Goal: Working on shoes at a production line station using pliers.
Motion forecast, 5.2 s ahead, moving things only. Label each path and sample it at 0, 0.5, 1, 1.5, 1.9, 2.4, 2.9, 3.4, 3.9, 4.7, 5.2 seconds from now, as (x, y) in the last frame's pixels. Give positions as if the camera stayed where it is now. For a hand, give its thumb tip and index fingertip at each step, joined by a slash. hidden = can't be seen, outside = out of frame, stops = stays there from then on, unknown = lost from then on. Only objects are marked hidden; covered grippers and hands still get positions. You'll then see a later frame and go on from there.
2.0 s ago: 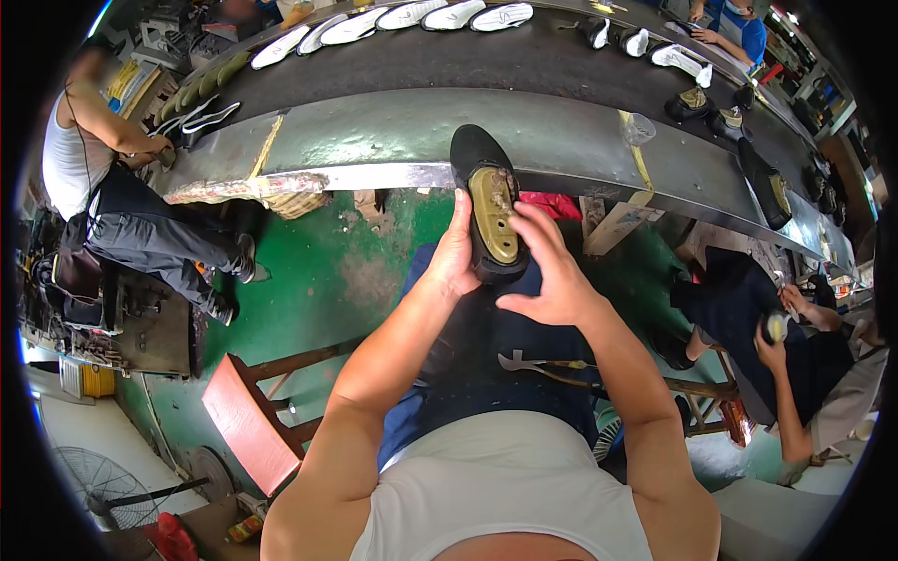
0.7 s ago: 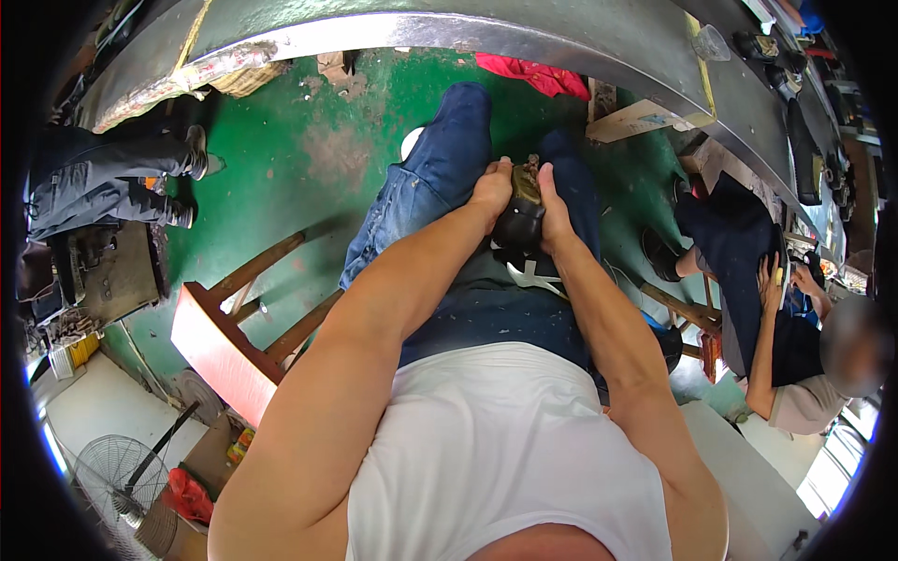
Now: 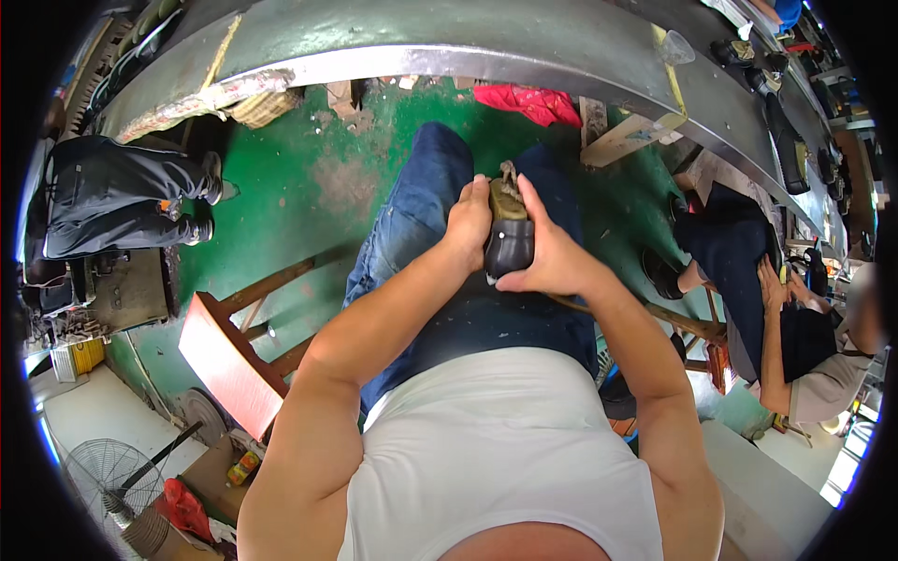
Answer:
black shoe on an olive last: (509, 229) (570, 60) outside outside stops
black shoe with white insole marked S: outside outside outside outside outside outside (490, 248) (516, 141) (434, 182) (436, 176) (446, 176)
metal lasting pliers: (564, 302) (564, 302) (564, 302) (564, 302) (564, 302) (564, 302) (541, 283) (588, 250) (506, 202) (495, 192) (501, 143)
left hand: (480, 177)/(497, 180) (531, 81)/(519, 34) (476, 21)/(481, 14) outside outside (423, 135)/(416, 95) (527, 261)/(513, 210) (482, 165)/(466, 104) (447, 174)/(434, 132) (442, 171)/(446, 141) (458, 161)/(457, 135)
right hand: (503, 290)/(523, 175) (595, 139)/(587, 75) outside (569, 1)/(578, 6) outside/(575, 4) outside (545, 304)/(549, 275) (581, 290)/(576, 266) (524, 233)/(505, 233) (510, 224)/(516, 210) (513, 182)/(512, 181)

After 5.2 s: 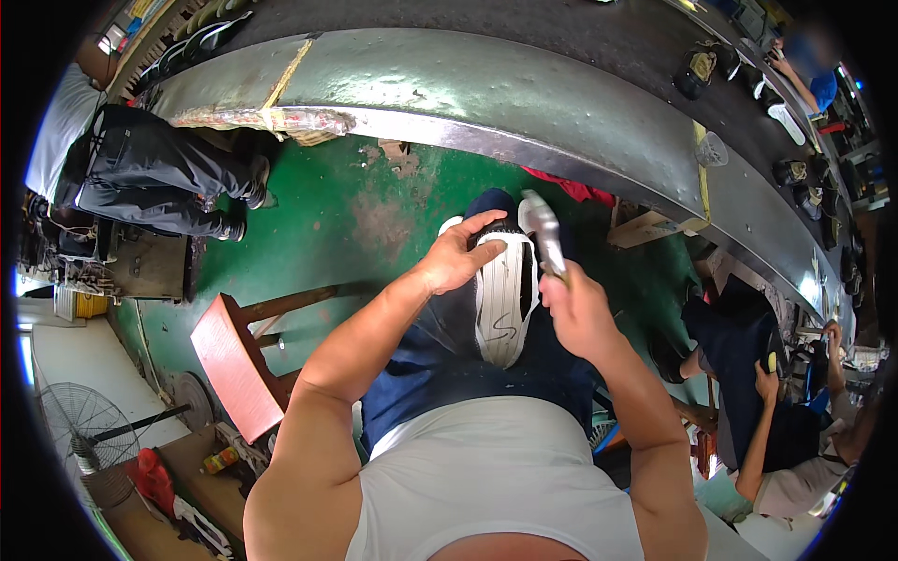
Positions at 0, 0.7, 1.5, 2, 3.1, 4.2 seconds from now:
black shoe with white insole marked S: (504, 296) (532, 298) (548, 302) (537, 293) (537, 295) (582, 267)
metal lasting pliers: (549, 248) (546, 311) (557, 328) (553, 327) (571, 275) (604, 333)
left hand: (503, 244)/(505, 216) (502, 301)/(509, 255) (518, 318)/(523, 283) (505, 275)/(509, 277) (513, 308)/(500, 280) (605, 253)/(594, 195)
right hand: (550, 279)/(549, 275) (543, 324)/(552, 308) (577, 357)/(579, 338) (558, 352)/(564, 329) (567, 295)/(577, 298) (577, 351)/(577, 340)

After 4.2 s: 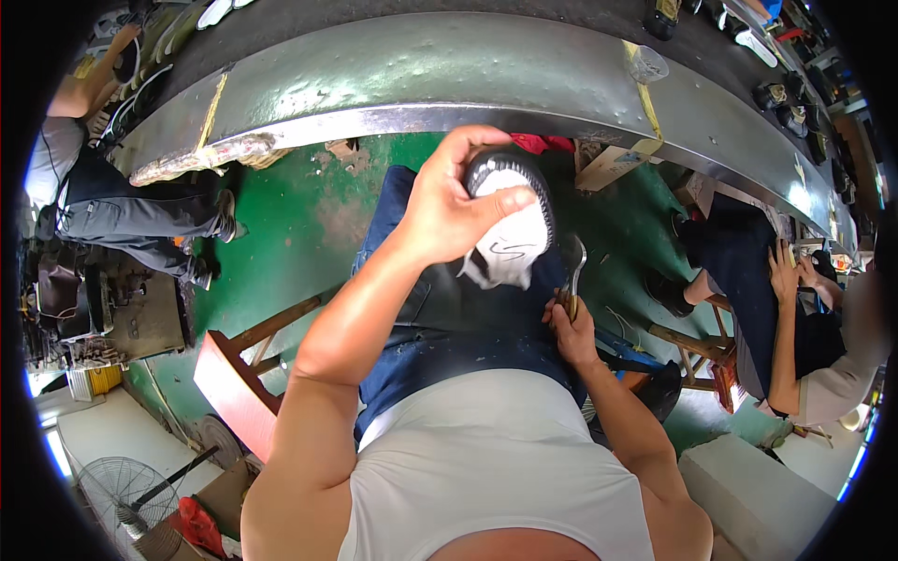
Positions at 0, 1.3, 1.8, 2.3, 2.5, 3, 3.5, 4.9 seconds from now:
black shoe with white insole marked S: (507, 217) (483, 265) (490, 265) (485, 265) (491, 266) (489, 258) (491, 259) (486, 164)
metal lasting pliers: (574, 283) (511, 281) (510, 230) (534, 302) (512, 302) (507, 308) (499, 319) (532, 316)
left hand: (529, 196)/(504, 138) (480, 231)/(469, 228) (503, 235)/(479, 228) (499, 238)/(477, 229) (502, 242)/(478, 230) (489, 269)/(478, 224) (476, 298)/(457, 248) (434, 151)/(488, 158)
right hand: (554, 307)/(553, 296) (503, 291)/(500, 301) (523, 227)/(536, 243) (549, 322)/(542, 305) (529, 316)/(527, 292) (530, 319)/(533, 309) (537, 344)/(546, 348) (537, 339)/(551, 319)

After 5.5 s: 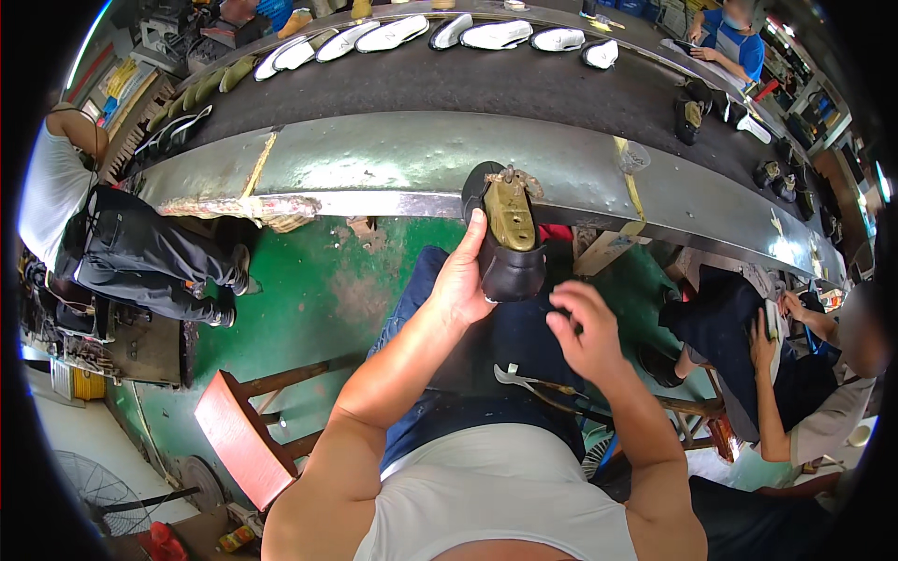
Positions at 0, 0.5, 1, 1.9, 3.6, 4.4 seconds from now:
black shoe with white insole marked S: (507, 231) (497, 234) (499, 222) (578, 91) stops
black shoe with white insole marked N: (393, 34) (393, 34) (393, 34) (393, 34) (366, 94) (383, 159)
black shoe with white insole marked N: (347, 41) (347, 41) (347, 41) (347, 41) (336, 92) (323, 149)
left hand: (472, 209)/(519, 214) (474, 223)/(513, 225) (462, 198)/(506, 201) (438, 147)/(449, 150) (337, 129)/(308, 142) (412, 122)/(399, 103)
right hand: (549, 321)/(556, 298) (516, 299)/(520, 283) (520, 207)/(527, 178) (540, 121)/(539, 114) (521, 131)/(521, 129) (536, 394)/(537, 372)

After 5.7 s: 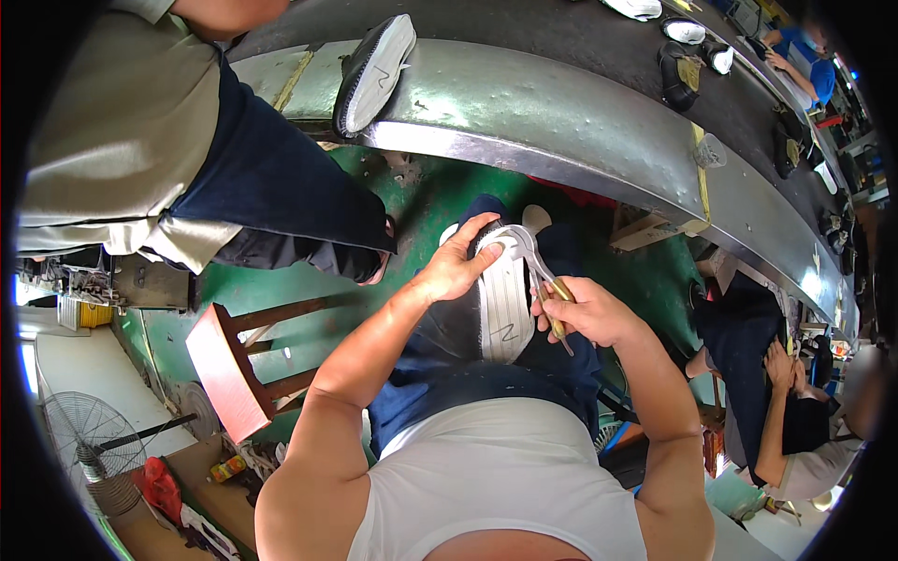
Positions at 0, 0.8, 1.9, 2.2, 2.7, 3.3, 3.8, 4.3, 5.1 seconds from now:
metal lasting pliers: (542, 278) (549, 279) (582, 318) (570, 338) (538, 336) (568, 309) (562, 274) (593, 325) (577, 317)
black shoe with white insole marked N: (504, 292) (504, 284) (541, 308) (552, 299) (544, 296) (553, 294) (551, 297) (575, 286) (560, 300)
left hand: (498, 249)/(497, 218) (501, 242)/(500, 220) (517, 321)/(525, 276) (515, 330)/(509, 285) (502, 289)/(503, 282) (528, 307)/(539, 276) (522, 313)/(508, 276) (515, 319)/(528, 256) (518, 297)/(510, 300)
right hand: (544, 306)/(537, 305) (558, 312)/(560, 311) (566, 330)/(571, 323) (577, 358)/(576, 331) (548, 360)/(557, 350) (572, 337)/(579, 334) (564, 290)/(578, 295) (578, 353)/(576, 344) (577, 347)/(578, 322)

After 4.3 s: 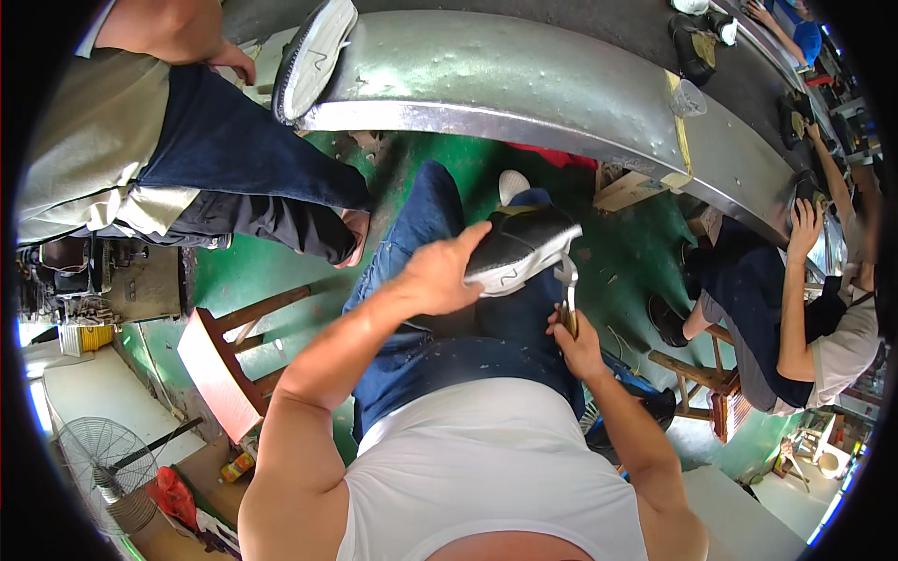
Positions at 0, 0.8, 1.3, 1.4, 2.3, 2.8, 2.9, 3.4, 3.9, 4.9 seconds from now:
metal lasting pliers: (568, 292) (542, 285) (523, 267) (521, 279) (542, 291) (542, 237) (539, 241) (521, 298) (511, 302) (533, 308)
black shoe with white insole marked N: (519, 250) (508, 269) (501, 269) (503, 264) (510, 274) (507, 275) (509, 278) (508, 274) stops
left hand: (479, 290)/(489, 222) (487, 266)/(479, 270) (487, 237)/(506, 245) (493, 236)/(503, 228) (514, 238)/(510, 229) (520, 246)/(513, 241) (521, 250)/(513, 242) (526, 250)/(523, 246) (508, 250)/(506, 244) (500, 264)/(485, 240)
right hand: (557, 322)/(556, 312) (553, 316)/(553, 289) (536, 296)/(547, 293) (520, 302)/(527, 295) (541, 305)/(528, 316) (547, 258)/(554, 276) (547, 261)/(553, 277) (544, 320)/(547, 292) (521, 324)/(527, 314) (537, 332)/(527, 328)

